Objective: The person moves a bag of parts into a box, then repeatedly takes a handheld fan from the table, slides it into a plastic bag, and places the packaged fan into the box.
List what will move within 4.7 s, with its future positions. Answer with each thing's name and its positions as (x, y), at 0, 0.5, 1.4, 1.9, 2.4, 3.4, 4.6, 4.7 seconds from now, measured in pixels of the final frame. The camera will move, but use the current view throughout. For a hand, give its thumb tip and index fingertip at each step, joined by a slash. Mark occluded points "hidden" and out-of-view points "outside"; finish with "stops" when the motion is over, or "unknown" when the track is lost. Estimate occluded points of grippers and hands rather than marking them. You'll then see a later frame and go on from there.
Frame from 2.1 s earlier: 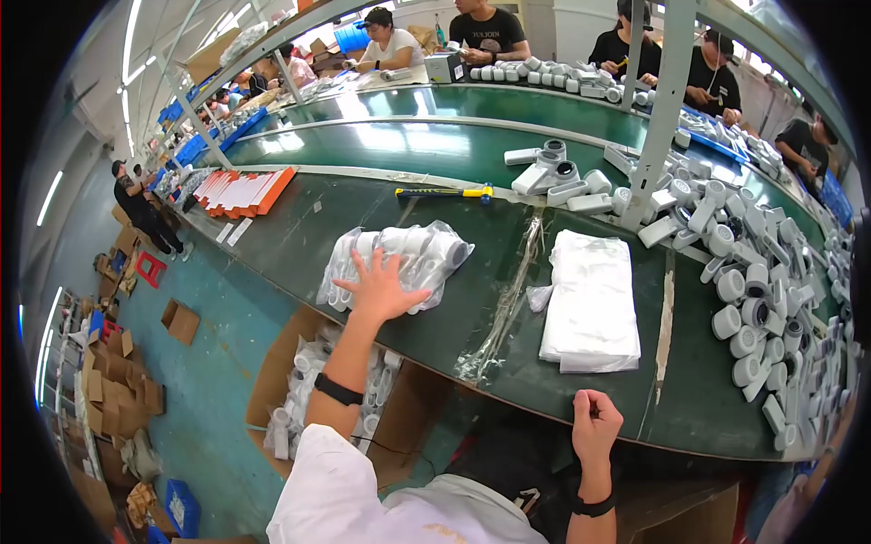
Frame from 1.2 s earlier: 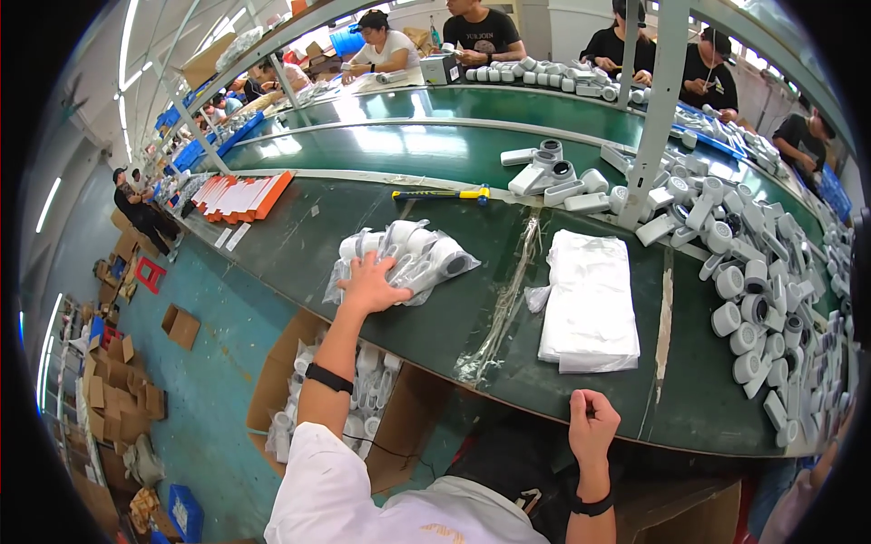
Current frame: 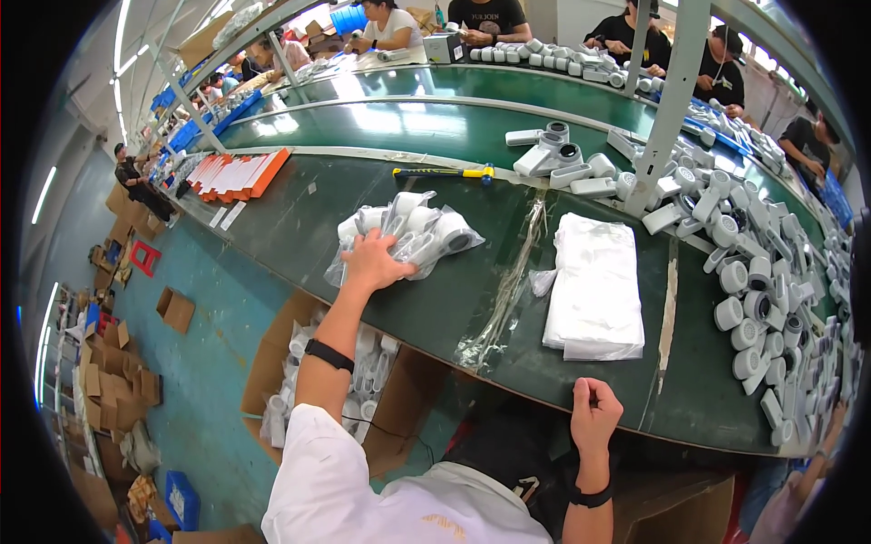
bunch of bagged white fans: (404, 238) (404, 235) (290, 318) (273, 403) (288, 444) hidden hidden hidden
left hand: (411, 271)/(393, 245) (409, 268)/(392, 243) (307, 354)/(280, 339) (295, 428)/(273, 419) (281, 473)/(284, 456) (321, 390)/(322, 382) (501, 312)/(502, 308) (502, 314)/(503, 310)
right hand: (581, 380)/(581, 382) (583, 378)/(582, 381) (587, 379)/(584, 382) (590, 375)/(586, 378) (597, 371)/(594, 375) (594, 374)/(592, 377) (763, 397)/(776, 400) (765, 393)/(774, 400)

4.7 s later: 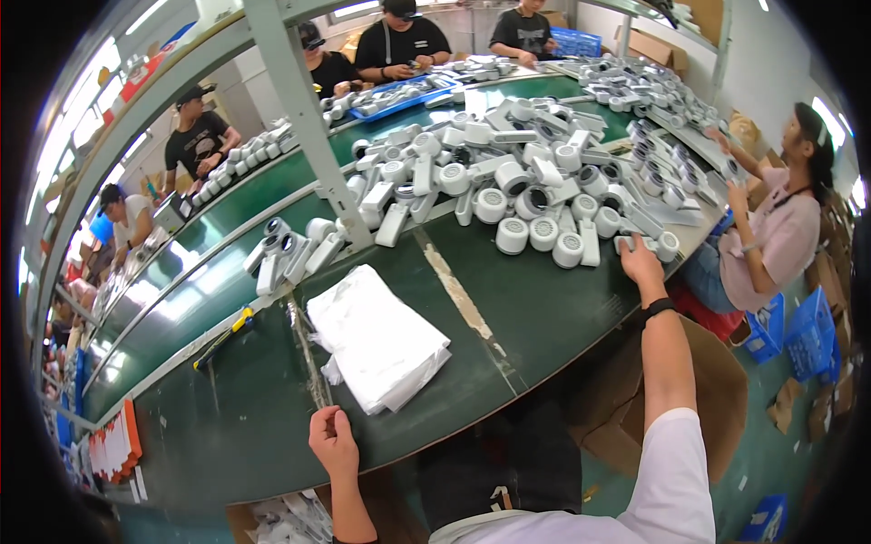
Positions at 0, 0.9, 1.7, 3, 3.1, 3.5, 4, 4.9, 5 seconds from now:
white handheld fan: (651, 246) (594, 326) (465, 334) (459, 330) (468, 324) (484, 331) (459, 408) (462, 357) (442, 368)
clear plastic bag: hidden (379, 328) (388, 342) (391, 348) (398, 356) (413, 367) (429, 375) (460, 353) (445, 364)
left hand: (339, 413)/(337, 410) (416, 381)/(406, 370) (421, 367)/(421, 360) (413, 371)/(415, 366) (404, 371)/(406, 365) (391, 376)/(397, 365) (415, 375)/(422, 363) (430, 414)/(407, 387) (430, 410)/(416, 385)
right hand: (621, 240)/(636, 233) (604, 363)/(576, 328) (445, 380)/(454, 356) (433, 370)/(441, 359) (439, 364)/(448, 354) (456, 369)/(462, 349) (487, 426)/(463, 366) (468, 360)/(458, 348) (450, 375)/(441, 361)

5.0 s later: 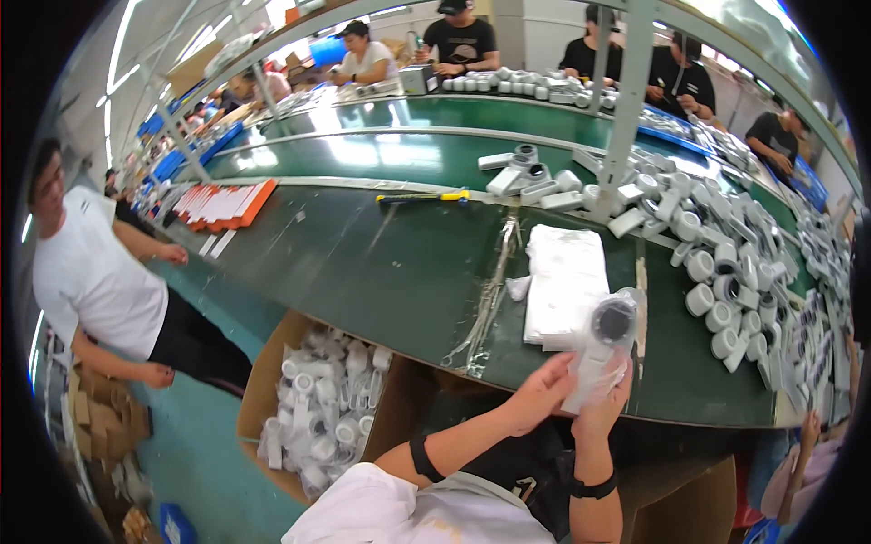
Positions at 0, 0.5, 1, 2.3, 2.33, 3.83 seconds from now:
white handheld fan: (603, 348) (448, 330) (297, 411) hidden hidden hidden
clear plastic bag: (604, 347) (452, 330) (297, 411) hidden hidden hidden
white handheld fan: hidden hidden hidden (743, 333) (743, 332) (672, 353)
clear plastic bag: hidden hidden hidden (576, 283) (576, 283) (577, 304)
left hand: (570, 371)/(569, 346) (448, 373)/(449, 353) (330, 396)/(318, 392) (556, 343)/(558, 330) (560, 345)/(562, 331) (571, 324)/(570, 319)
right hand: (607, 356)/(605, 343) (544, 391)/(540, 380) (580, 371)/(577, 366) (721, 364)/(742, 351) (719, 365)/(742, 351) (606, 375)/(625, 357)

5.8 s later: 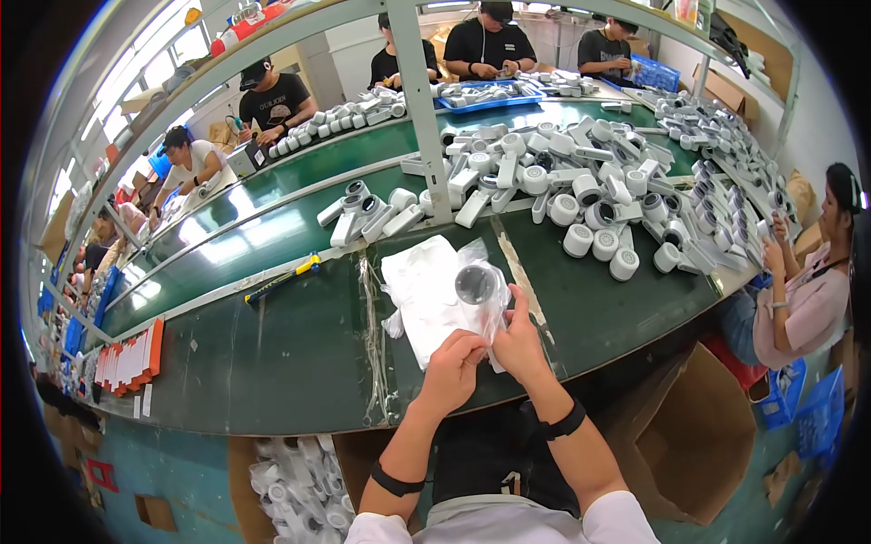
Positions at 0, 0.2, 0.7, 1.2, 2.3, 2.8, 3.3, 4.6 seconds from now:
white handheld fan: (485, 302) (488, 301) (436, 328) (381, 336) hidden hidden hidden hidden
clear plastic bag: (482, 296) (485, 303) (436, 327) (385, 335) hidden hidden hidden hidden
white handheld fan: (625, 256) (625, 256) (625, 256) (625, 256) (625, 256) (625, 256) (623, 260) (530, 348)
clear plastic bag: hidden hidden hidden hidden hidden (468, 311) (468, 314) (483, 327)
left hand: (480, 348)/(486, 343) (467, 343)/(465, 337) (439, 355)/(438, 336) (387, 360)/(395, 345) (294, 463)/(276, 450) (493, 380)/(493, 368) (492, 366)/(489, 364) (481, 341)/(479, 336)
right hand: (491, 318)/(509, 289) (489, 311)/(508, 294) (444, 336)/(451, 317) (441, 360)/(437, 347) (472, 409)/(467, 395) (654, 268)/(647, 249) (640, 265)/(626, 247) (521, 368)/(525, 354)

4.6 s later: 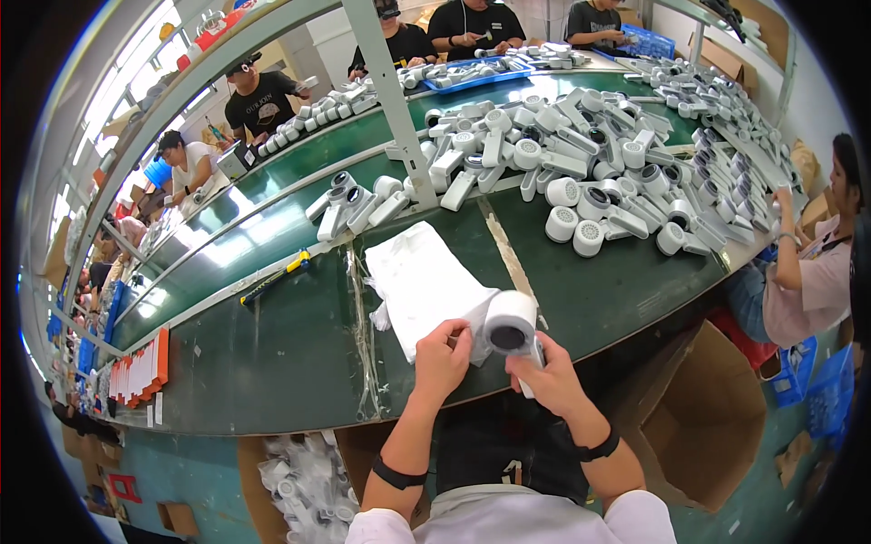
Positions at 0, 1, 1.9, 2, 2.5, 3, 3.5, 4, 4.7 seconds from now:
white handheld fan: (516, 337) (528, 290) (491, 326) (488, 320) (478, 308) (430, 338) (333, 405) (301, 493) hidden
clear plastic bag: (470, 316) (483, 325) (480, 314) (477, 305) (479, 310) (425, 336) (328, 408) (298, 492) hidden
left hand: (469, 330)/(467, 325) (455, 310)/(458, 307) (464, 330)/(469, 327) (468, 335)/(471, 331) (473, 365)/(481, 361) (450, 366)/(448, 344) (355, 434)/(352, 412) (319, 499)/(300, 502) (482, 367)/(481, 343)
right hand: (510, 358)/(514, 343) (520, 322)/(539, 290) (490, 338)/(496, 310) (488, 332)/(495, 306) (487, 308)/(482, 299) (459, 336)/(451, 324) (406, 433)/(398, 426) (499, 370)/(493, 355) (634, 243)/(637, 218)

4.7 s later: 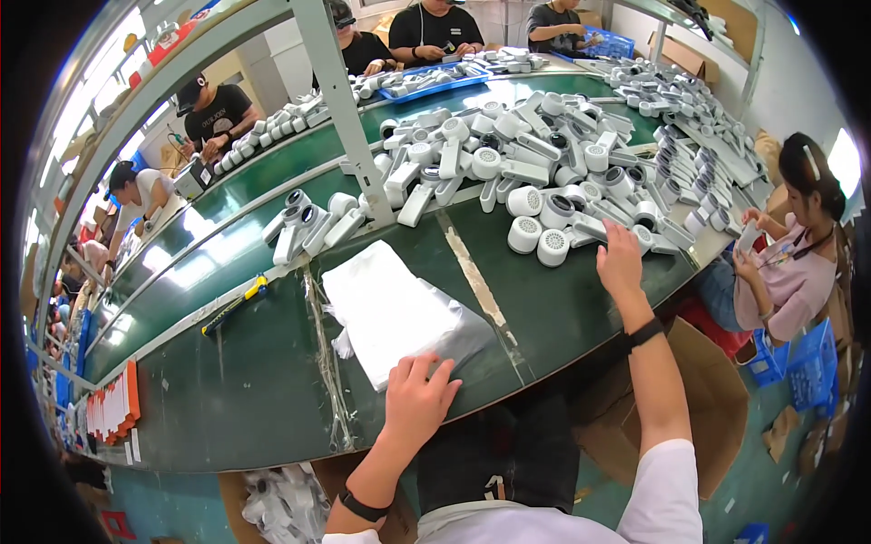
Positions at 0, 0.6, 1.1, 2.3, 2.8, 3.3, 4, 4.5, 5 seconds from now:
white handheld fan: (577, 219) (598, 210) (511, 325) (507, 395) (476, 348) (472, 344) (473, 334) (468, 345) (376, 371)
clear plastic bag: (442, 324) (448, 327) (452, 316) (453, 324) (448, 316) (450, 298) (468, 320) (466, 339) (388, 371)
left hand: (456, 386)/(452, 363) (445, 352)/(441, 346) (446, 346)/(447, 341) (439, 342)/(436, 326) (431, 360)/(433, 344) (461, 371)/(464, 364) (472, 381)/(479, 375) (444, 372)/(436, 355) (396, 389)/(402, 375)
right hand: (604, 247)/(606, 221) (603, 250)/(608, 228) (469, 356)/(492, 332) (527, 412)/(520, 360) (488, 370)/(486, 322) (474, 362)/(487, 326) (475, 350)/(486, 314) (471, 351)/(463, 343) (440, 393)/(440, 393)

